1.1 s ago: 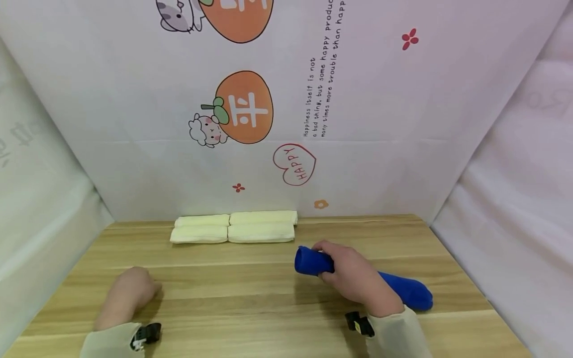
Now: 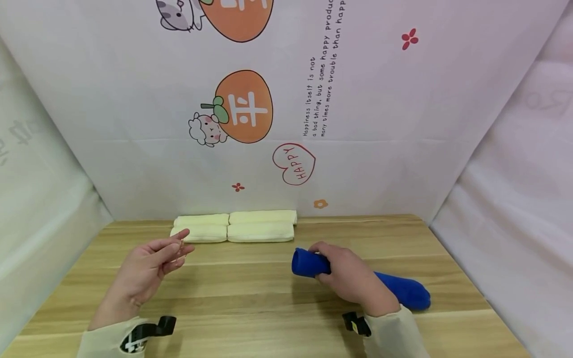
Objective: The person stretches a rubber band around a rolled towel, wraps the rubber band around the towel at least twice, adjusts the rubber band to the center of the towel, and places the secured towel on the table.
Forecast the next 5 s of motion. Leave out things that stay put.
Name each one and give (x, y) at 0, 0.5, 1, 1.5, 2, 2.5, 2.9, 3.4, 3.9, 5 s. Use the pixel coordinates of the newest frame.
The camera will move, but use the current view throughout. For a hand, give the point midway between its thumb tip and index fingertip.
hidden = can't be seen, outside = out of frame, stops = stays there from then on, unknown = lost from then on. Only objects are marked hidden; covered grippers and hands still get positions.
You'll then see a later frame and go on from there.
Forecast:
rolled blue towel: (363, 277) (364, 277) (355, 276) (344, 278) (337, 279) (336, 279) (330, 278) (327, 272) (331, 268) (332, 269)
thin brown rubber band: (182, 246) (196, 243) (250, 255) (282, 262) (287, 269) (287, 269) (289, 274) (296, 279) (303, 264) (297, 256)
left hand: (190, 244) (207, 240) (260, 254) (296, 259) (297, 264) (298, 268) (298, 267) (302, 268) (301, 281) (279, 270)
right hand: (317, 265) (320, 261) (312, 260) (300, 267) (295, 270) (297, 270) (290, 267) (304, 261) (325, 241) (326, 240)

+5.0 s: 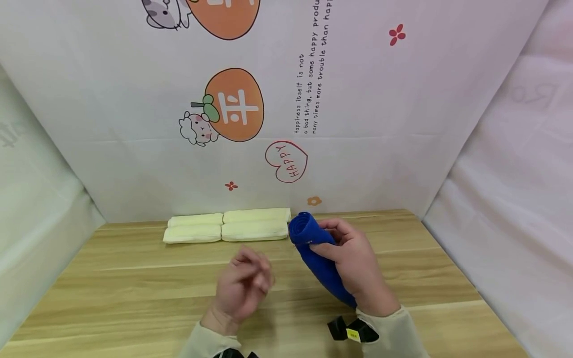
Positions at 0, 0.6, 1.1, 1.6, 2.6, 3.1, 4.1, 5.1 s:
rolled blue towel: (324, 266) (320, 270) (316, 270) (324, 273) (326, 276) (318, 275) (311, 273) (303, 276)
thin brown rubber band: (288, 254) (281, 257) (279, 265) (273, 250) (283, 267) (275, 266) (285, 264) (271, 270)
left hand: (270, 267) (254, 243) (273, 243) (286, 247) (288, 264) (272, 250) (269, 254) (273, 263)
right hand: (318, 237) (310, 240) (299, 249) (293, 260) (291, 269) (286, 269) stops

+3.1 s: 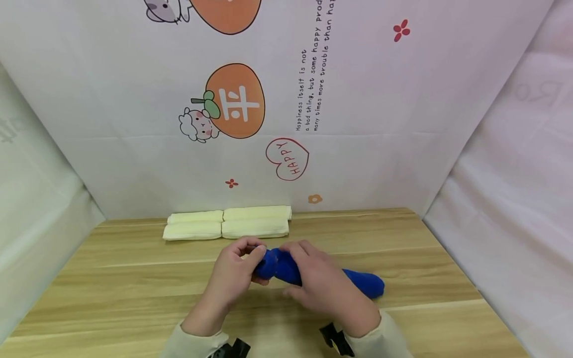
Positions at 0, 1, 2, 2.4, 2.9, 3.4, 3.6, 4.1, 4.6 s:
rolled blue towel: (319, 273) (313, 271) (304, 274) (301, 286) (302, 290) (304, 297) (305, 297) (304, 295) (296, 289)
thin brown rubber band: (276, 265) (286, 263) (272, 268) (276, 280) (278, 278) (277, 282) (279, 281) (280, 277) (274, 273)
left hand: (273, 248) (270, 253) (274, 262) (280, 268) (278, 265) (279, 267) (280, 267) (272, 262) (261, 253)
right hand: (287, 267) (284, 266) (285, 264) (287, 274) (292, 274) (290, 278) (295, 278) (300, 279) (303, 278)

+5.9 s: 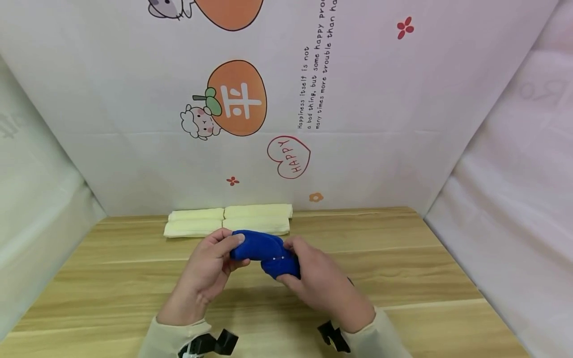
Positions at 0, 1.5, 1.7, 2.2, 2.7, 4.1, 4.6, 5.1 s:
rolled blue towel: (292, 267) (300, 270) (300, 270) (299, 268) (291, 276) (291, 285) (288, 278) (286, 267)
thin brown rubber band: (277, 259) (281, 265) (279, 266) (278, 263) hidden (289, 280) (290, 274) (283, 259)
left hand: (246, 239) (268, 259) (266, 258) (263, 252) (265, 251) (258, 250) (247, 241) (240, 235)
right hand: (287, 260) (288, 270) (287, 269) (287, 264) (283, 265) (305, 278) (310, 274) (287, 265)

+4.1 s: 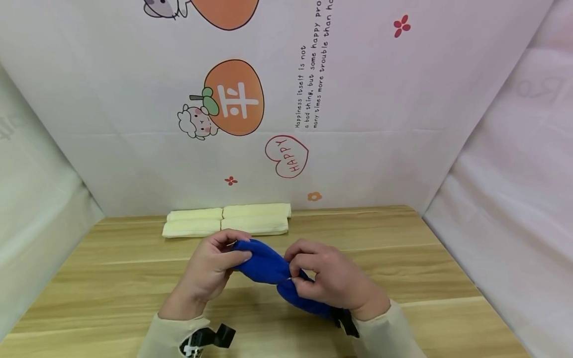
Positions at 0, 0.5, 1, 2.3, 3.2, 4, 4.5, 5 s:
rolled blue towel: (288, 284) (286, 277) (284, 267) (286, 259) (279, 264) (280, 277) (279, 270) (260, 251)
thin brown rubber band: (286, 279) (288, 273) (280, 259) (277, 255) (269, 260) (272, 268) (274, 273) (260, 253)
left hand: (256, 250) (245, 241) (238, 234) (249, 230) (239, 231) (250, 238) (244, 235) (223, 226)
right hand: (303, 278) (308, 273) (285, 264) (286, 257) (281, 260) (293, 280) (298, 276) (294, 263)

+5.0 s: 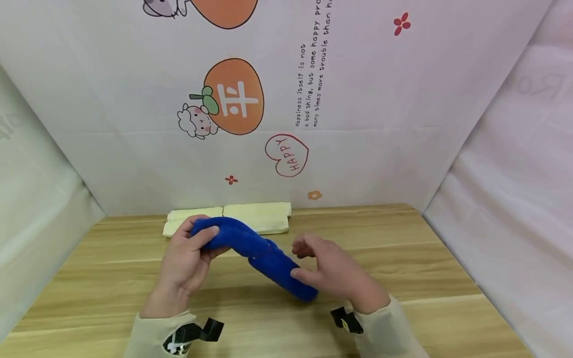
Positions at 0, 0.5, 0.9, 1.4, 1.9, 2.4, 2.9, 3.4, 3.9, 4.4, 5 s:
rolled blue towel: (261, 250) (276, 249) (281, 265) (282, 264) (287, 260) (283, 266) (279, 276) (277, 276) (279, 277) (280, 271) (278, 256)
thin brown rubber band: (261, 252) (275, 250) (277, 264) (278, 260) (282, 256) (274, 264) (277, 270) (280, 276) (282, 282) (286, 277) (280, 254)
left hand: (223, 225) (228, 223) (240, 233) (245, 237) (242, 238) (243, 236) (244, 238) (239, 236) (240, 236) (233, 233) (224, 228)
right hand: (295, 262) (284, 255) (290, 271) (282, 264) (288, 260) (284, 261) (288, 273) (288, 274) (302, 280) (303, 280) (286, 259)

